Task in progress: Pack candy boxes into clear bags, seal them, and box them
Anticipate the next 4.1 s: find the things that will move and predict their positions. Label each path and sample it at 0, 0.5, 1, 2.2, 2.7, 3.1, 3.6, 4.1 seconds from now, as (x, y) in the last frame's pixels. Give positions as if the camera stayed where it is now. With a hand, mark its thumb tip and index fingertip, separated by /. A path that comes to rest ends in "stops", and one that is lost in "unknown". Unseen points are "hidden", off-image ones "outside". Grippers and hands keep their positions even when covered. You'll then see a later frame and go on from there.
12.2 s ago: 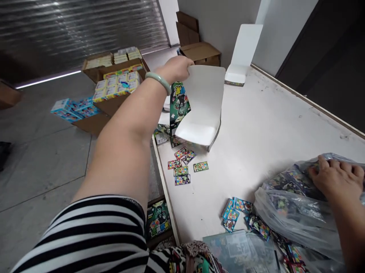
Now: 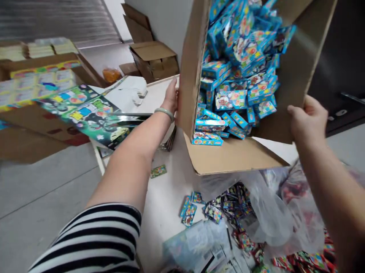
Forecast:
cardboard carton of blue candy boxes: (245, 80) (206, 103) (207, 105) (209, 104) (207, 105) (205, 106) (207, 111) (205, 114)
plastic bag of purple candy boxes: (245, 197) (245, 197) (245, 197) (246, 190) (267, 186) (271, 187) (273, 185) (285, 188)
right hand: (287, 107)/(285, 97) (246, 117)/(245, 108) (242, 111)/(240, 112) (260, 147)/(258, 145) (334, 171)/(334, 172) (339, 166)/(334, 167) (264, 171)/(267, 167) (321, 185)/(328, 190)

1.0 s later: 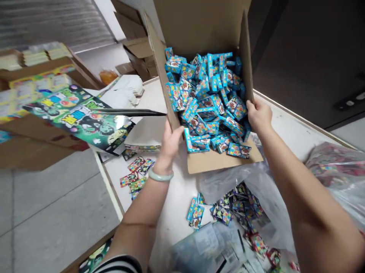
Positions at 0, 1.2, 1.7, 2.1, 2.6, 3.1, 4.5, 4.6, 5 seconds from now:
cardboard carton of blue candy boxes: (206, 95) (208, 93) (206, 95) (205, 96) (207, 102) (205, 107) (213, 133) (217, 135) (228, 127)
plastic bag of purple candy boxes: (242, 197) (256, 188) (279, 181) (282, 182) (288, 182) (301, 184) (281, 178) stops
left hand: (183, 126)/(173, 108) (161, 131)/(156, 119) unknown
right hand: (249, 99)/(245, 101) (270, 139)/(267, 137) (360, 162)/(361, 162) outside/(360, 157) (277, 168)/(281, 162) (351, 181)/(359, 186) (240, 182)/(239, 161) (241, 174)/(243, 158) (256, 162)/(255, 160)

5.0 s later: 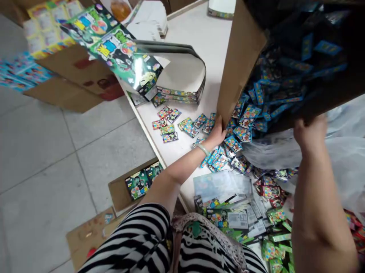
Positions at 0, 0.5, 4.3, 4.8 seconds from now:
single green and white display box: (117, 52) (117, 52) hidden (218, 144)
cardboard carton of blue candy boxes: (288, 68) (264, 74) stops
left hand: (228, 130)/(224, 116) (198, 138)/(194, 127) unknown
right hand: (298, 121)/(296, 119) (279, 200)/(275, 190) unknown

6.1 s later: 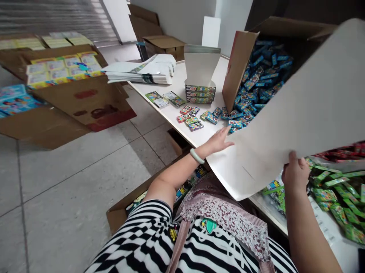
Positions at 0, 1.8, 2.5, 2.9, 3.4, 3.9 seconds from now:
single green and white display box: (285, 125) (231, 110) (238, 97) (239, 102) stops
clear packaging bag: (274, 190) (274, 190) (274, 190) (274, 190) (259, 164) (262, 165)
left hand: (235, 145)/(236, 130) (198, 123)/(200, 118) (192, 131)/(196, 124) (197, 129)/(198, 122) (249, 174)/(247, 159) (250, 160)/(253, 156)
right hand: (293, 153)/(287, 155) (242, 118)/(244, 116) (239, 119)/(237, 122) (249, 129)/(249, 125) (256, 159)/(263, 152) (264, 162)/(267, 155)

